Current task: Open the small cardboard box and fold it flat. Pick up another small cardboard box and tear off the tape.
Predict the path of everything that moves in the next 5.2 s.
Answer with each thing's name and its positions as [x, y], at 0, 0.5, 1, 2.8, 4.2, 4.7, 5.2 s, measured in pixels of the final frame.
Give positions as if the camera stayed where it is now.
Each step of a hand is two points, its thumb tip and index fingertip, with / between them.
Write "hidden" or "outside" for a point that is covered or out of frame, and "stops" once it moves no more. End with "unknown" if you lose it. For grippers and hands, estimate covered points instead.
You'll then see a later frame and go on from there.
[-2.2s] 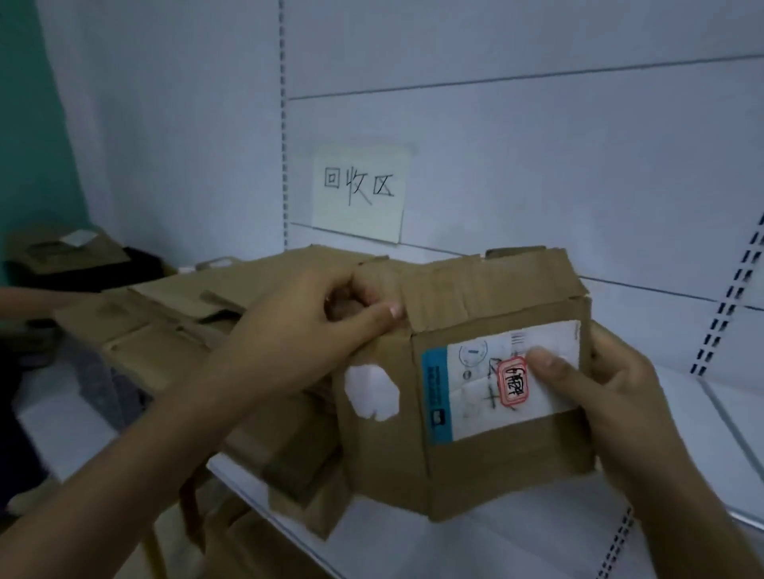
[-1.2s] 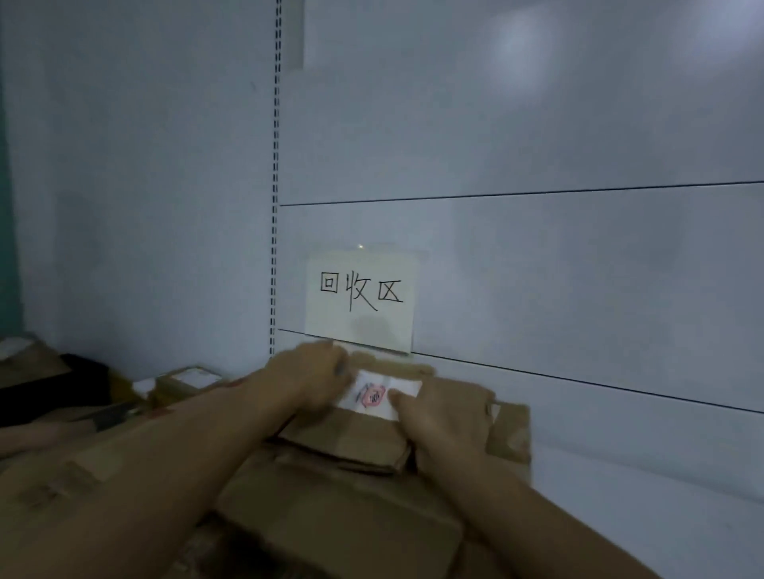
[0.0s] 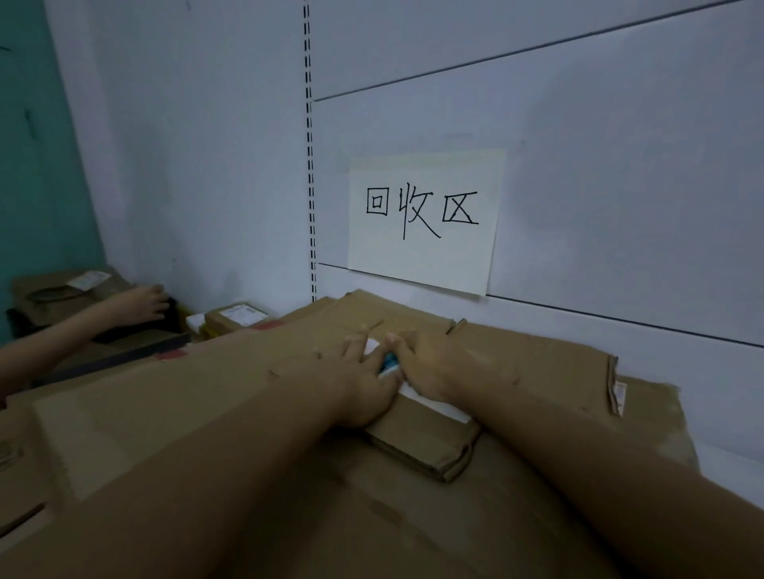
small cardboard box with white and blue label: [412, 412] [412, 390] [250, 449] hidden hidden hidden hidden
left hand: [402, 370]/[388, 338] [401, 512]/[408, 386] unknown
right hand: [390, 335]/[389, 354] [355, 362]/[375, 370] [264, 499]/[304, 403] outside unknown

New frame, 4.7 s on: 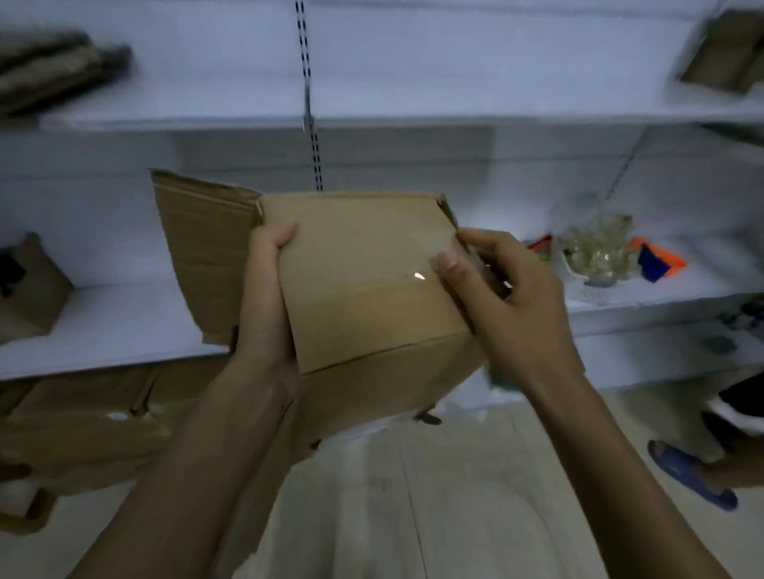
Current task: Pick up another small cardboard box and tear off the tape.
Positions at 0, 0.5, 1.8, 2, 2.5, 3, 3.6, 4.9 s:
plain brown cardboard box: [364, 298] outside [363, 31] [361, 33] [367, 37] [368, 35] [367, 38] hidden
small scrap of clear tape: hidden hidden hidden hidden [386, 79] [397, 76] [433, 94] [609, 256]

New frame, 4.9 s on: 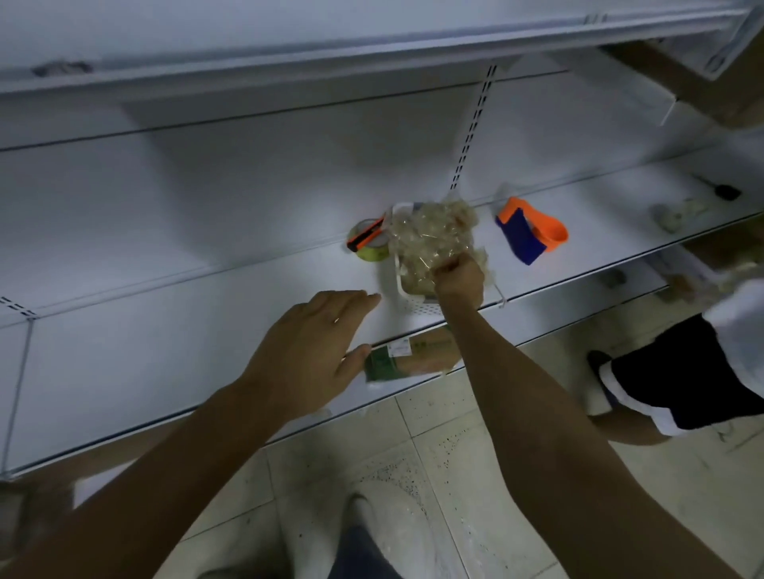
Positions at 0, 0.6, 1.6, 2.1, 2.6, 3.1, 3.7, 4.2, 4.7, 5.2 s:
left hand: [365, 345]/[368, 298] [349, 173]/[370, 135] outside outside outside unknown
right hand: [441, 270]/[442, 268] [390, 150]/[365, 151] unknown

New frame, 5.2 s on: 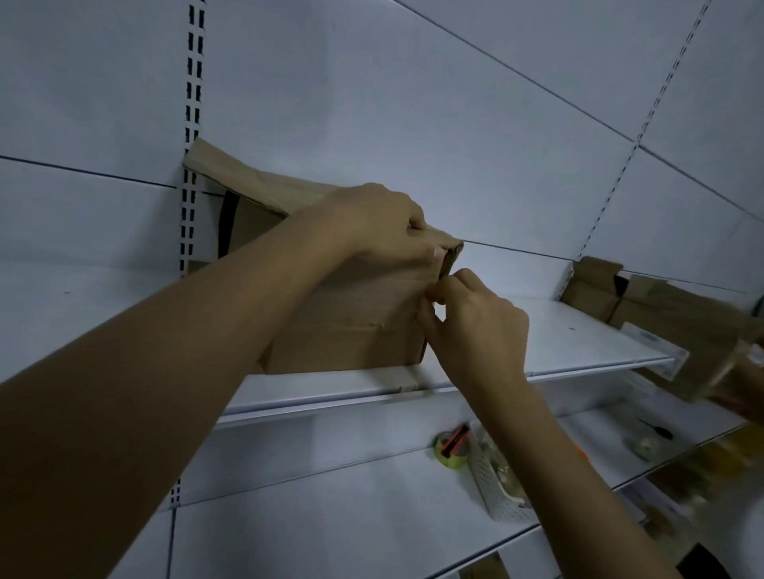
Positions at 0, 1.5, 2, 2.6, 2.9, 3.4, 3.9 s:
plain brown cardboard box: [334, 281] [340, 282] [342, 278] [334, 280] [317, 274] [278, 270] [177, 282]
long strip of clear packing tape: [427, 298] [414, 335] [431, 333] [466, 332] [479, 316] [497, 309] [549, 281]
left hand: [443, 247]/[427, 228] [444, 239]/[426, 226] [444, 238]/[430, 219] [455, 245]/[437, 223] [445, 246]/[417, 221] [457, 322]/[408, 229] [340, 324]/[295, 223]
right hand: [431, 306]/[441, 312] [461, 300]/[441, 338] [418, 335]/[430, 367] [506, 319]/[500, 305] [446, 309]/[427, 324] [456, 308]/[427, 315] [496, 271]/[486, 269]

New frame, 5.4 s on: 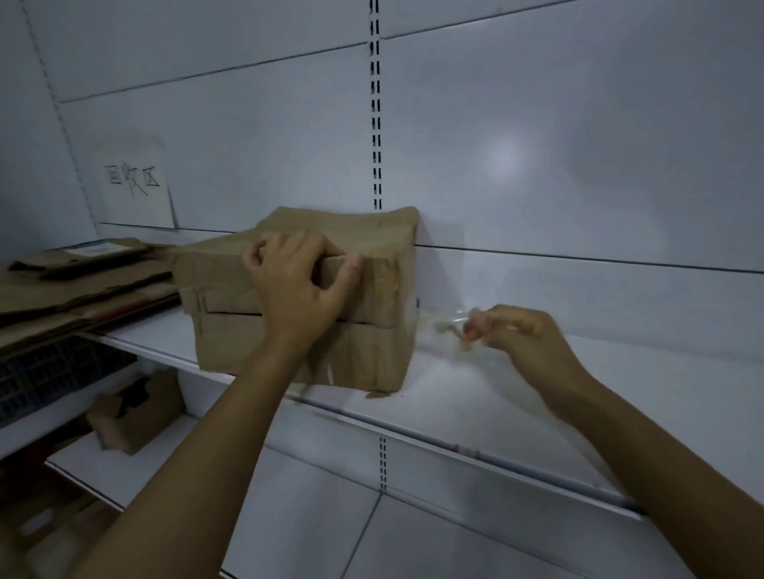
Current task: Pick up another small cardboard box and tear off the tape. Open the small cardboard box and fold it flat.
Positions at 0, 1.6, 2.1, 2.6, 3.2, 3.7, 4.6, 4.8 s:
long strip of clear packing tape: [460, 326] hidden outside outside outside hidden hidden hidden

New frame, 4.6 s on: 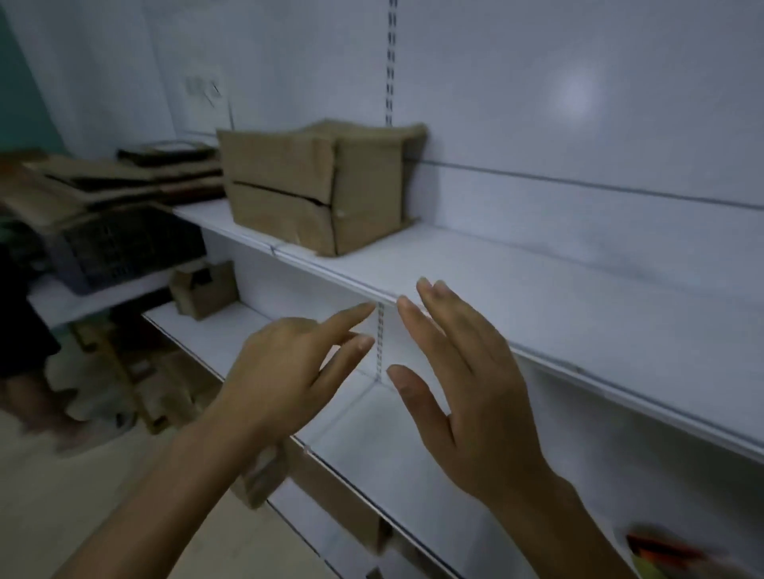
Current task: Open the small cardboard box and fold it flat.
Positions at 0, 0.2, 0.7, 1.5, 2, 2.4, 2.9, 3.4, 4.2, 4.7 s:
plain brown cardboard box: [316, 185] [316, 185] [316, 185] [308, 196] [296, 205] [306, 204] [331, 230] [311, 235] [213, 168] [141, 131]
left hand: [373, 335]/[380, 301] [250, 294]/[262, 254] [245, 261]/[260, 225] [273, 218]/[281, 197] [259, 223]/[237, 175] [274, 209]/[265, 186] [249, 229]/[275, 222] [243, 254]/[256, 239] [122, 130]/[152, 136] [68, 105]/[87, 93]
right hand: [400, 357]/[407, 295] [283, 288]/[300, 241] [288, 240]/[333, 196] [272, 214]/[281, 201] [272, 231]/[261, 228] [286, 240]/[273, 215] [329, 258]/[341, 248] [244, 251]/[278, 217] [218, 245]/[231, 219] [154, 155]/[165, 132]

